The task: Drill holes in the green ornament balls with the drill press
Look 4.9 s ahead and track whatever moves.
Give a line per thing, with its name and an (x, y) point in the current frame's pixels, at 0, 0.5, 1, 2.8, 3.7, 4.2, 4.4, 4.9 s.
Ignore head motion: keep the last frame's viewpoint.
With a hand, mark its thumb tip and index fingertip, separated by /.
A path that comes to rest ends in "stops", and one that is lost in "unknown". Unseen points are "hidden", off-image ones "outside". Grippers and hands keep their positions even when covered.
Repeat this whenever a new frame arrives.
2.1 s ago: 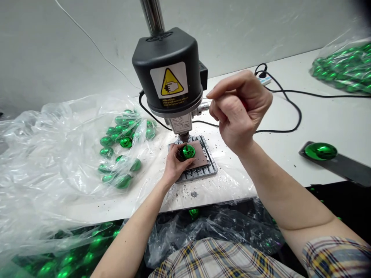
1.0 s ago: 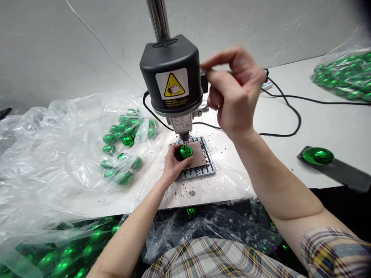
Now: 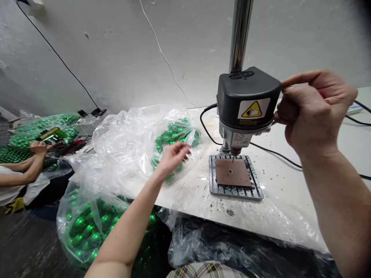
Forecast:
green ornament ball: hidden (171, 136) (211, 165) (233, 166) (229, 187) hidden hidden hidden
left hand: (188, 149)/(191, 149) (177, 133)/(175, 133) (209, 158)/(213, 163) (238, 173)/(232, 159) (236, 202)/(228, 184) (235, 265)/(233, 240) (190, 163)/(193, 161) (171, 140)/(171, 136)
right hand: (284, 97)/(281, 91) (286, 96)/(283, 89) (283, 82)/(281, 88) unknown

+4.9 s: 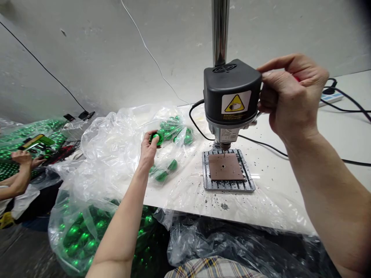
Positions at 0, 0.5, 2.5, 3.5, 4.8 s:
green ornament ball: (156, 140) (205, 155) (225, 162) (220, 237) hidden
drill press lever with red knob: (262, 109) (266, 108) (273, 130) (261, 113) (262, 107)
left hand: (162, 140)/(162, 135) (206, 154)/(200, 149) (230, 169)/(222, 156) (224, 244)/(217, 220) (186, 147)/(192, 138)
right hand: (256, 78)/(260, 78) (262, 59)/(257, 73) (269, 131)/(258, 132) (262, 86)/(266, 78) (261, 84)/(261, 77)

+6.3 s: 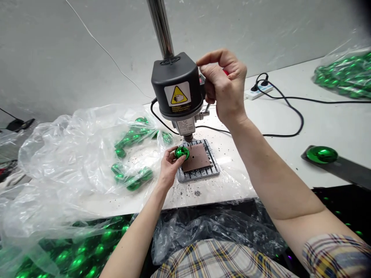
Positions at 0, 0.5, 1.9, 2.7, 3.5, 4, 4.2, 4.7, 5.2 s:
green ornament ball: (181, 153) (189, 152) (193, 153) (189, 157) hidden hidden hidden hidden hidden
drill press lever with red knob: (210, 101) (210, 101) hidden (211, 107) (214, 108) (211, 109) stops
clear plastic bag of green ornaments: (100, 154) (100, 154) (100, 154) (100, 154) (100, 154) (100, 154) (100, 154) (103, 158) (101, 168)
left hand: (185, 156)/(177, 148) (195, 156)/(186, 148) (200, 158)/(190, 149) (195, 160)/(186, 153) (205, 233)/(202, 237) (178, 230)/(177, 215) (155, 196)/(148, 179) (125, 175)/(126, 169) (132, 179)/(134, 176)

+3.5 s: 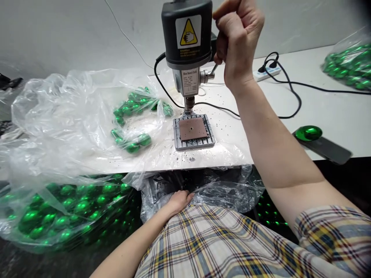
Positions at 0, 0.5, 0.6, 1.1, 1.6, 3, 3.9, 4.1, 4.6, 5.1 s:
green ornament ball: hidden hidden hidden hidden hidden (172, 122) (186, 123) (189, 124) stops
drill press lever with red knob: (217, 63) (214, 65) (215, 66) (215, 65) (214, 62) (214, 50) (214, 50) (213, 51) (210, 60) (211, 59)
clear plastic bag of green ornaments: (100, 120) (100, 120) (100, 120) (101, 121) (101, 129) (97, 121) stops
left hand: (193, 193)/(189, 197) (170, 182)/(171, 171) (152, 155)/(146, 138) (123, 134)/(124, 130) (129, 140)/(132, 139) (171, 119)/(168, 117) (189, 125)/(184, 117) (193, 130)/(188, 118) stops
right hand: (219, 24)/(217, 20) (213, 25)/(215, 25) (211, 21)/(213, 28) (209, 23)/(213, 29) (209, 26)/(211, 30) (212, 16)/(212, 21) (215, 4)/(211, 24) (216, 2)/(210, 23) (213, 46)/(212, 49) unknown

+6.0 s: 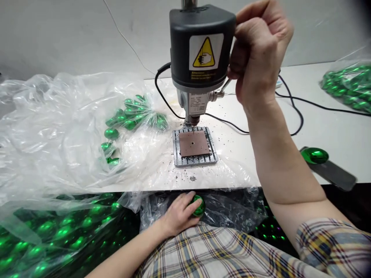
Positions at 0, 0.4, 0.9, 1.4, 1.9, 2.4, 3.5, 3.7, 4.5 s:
green ornament ball: (197, 205) (185, 203) hidden hidden hidden hidden hidden hidden hidden
green ornament ball: (114, 162) (114, 162) (115, 168) (114, 139) (176, 136) (188, 134) (189, 136) (192, 137) (186, 132)
left hand: (198, 211)/(199, 197) (197, 210)/(192, 194) (114, 173)/(119, 167) (106, 132)/(114, 126) (178, 136)/(173, 130) (190, 136)/(184, 130) (195, 142)/(189, 130) (197, 144)/(192, 131) (190, 137)/(184, 127)
right hand: (236, 37)/(240, 29) (232, 50)/(237, 34) (233, 52)/(235, 36) (232, 49)/(230, 34) (233, 19)/(236, 28) outside/(236, 26) outside/(236, 28) outside/(236, 27) (237, 5)/(237, 26)

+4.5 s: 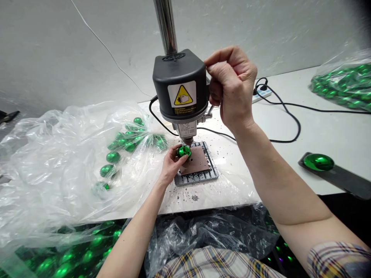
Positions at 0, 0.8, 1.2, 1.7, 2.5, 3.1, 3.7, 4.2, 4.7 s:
green ornament ball: (184, 151) (192, 157) (192, 156) (192, 157) (200, 227) hidden hidden hidden hidden
green ornament ball: (107, 171) (107, 171) (107, 171) (107, 171) (107, 171) (107, 171) (103, 175) (124, 162) (178, 158)
drill press lever with red knob: (213, 103) (215, 106) (215, 120) (214, 129) hidden hidden hidden (215, 105) (213, 102)
left hand: (188, 155)/(182, 146) (197, 163)/(190, 151) (197, 163)/(190, 151) (198, 164)/(189, 151) (205, 240)/(202, 217) (121, 171)/(128, 171) (107, 180)/(106, 167) (119, 160)/(129, 156) (183, 161)/(176, 153)
right hand: (206, 56)/(210, 69) (211, 69)/(211, 79) (217, 117)/(215, 119) (217, 145)/(211, 148) unknown

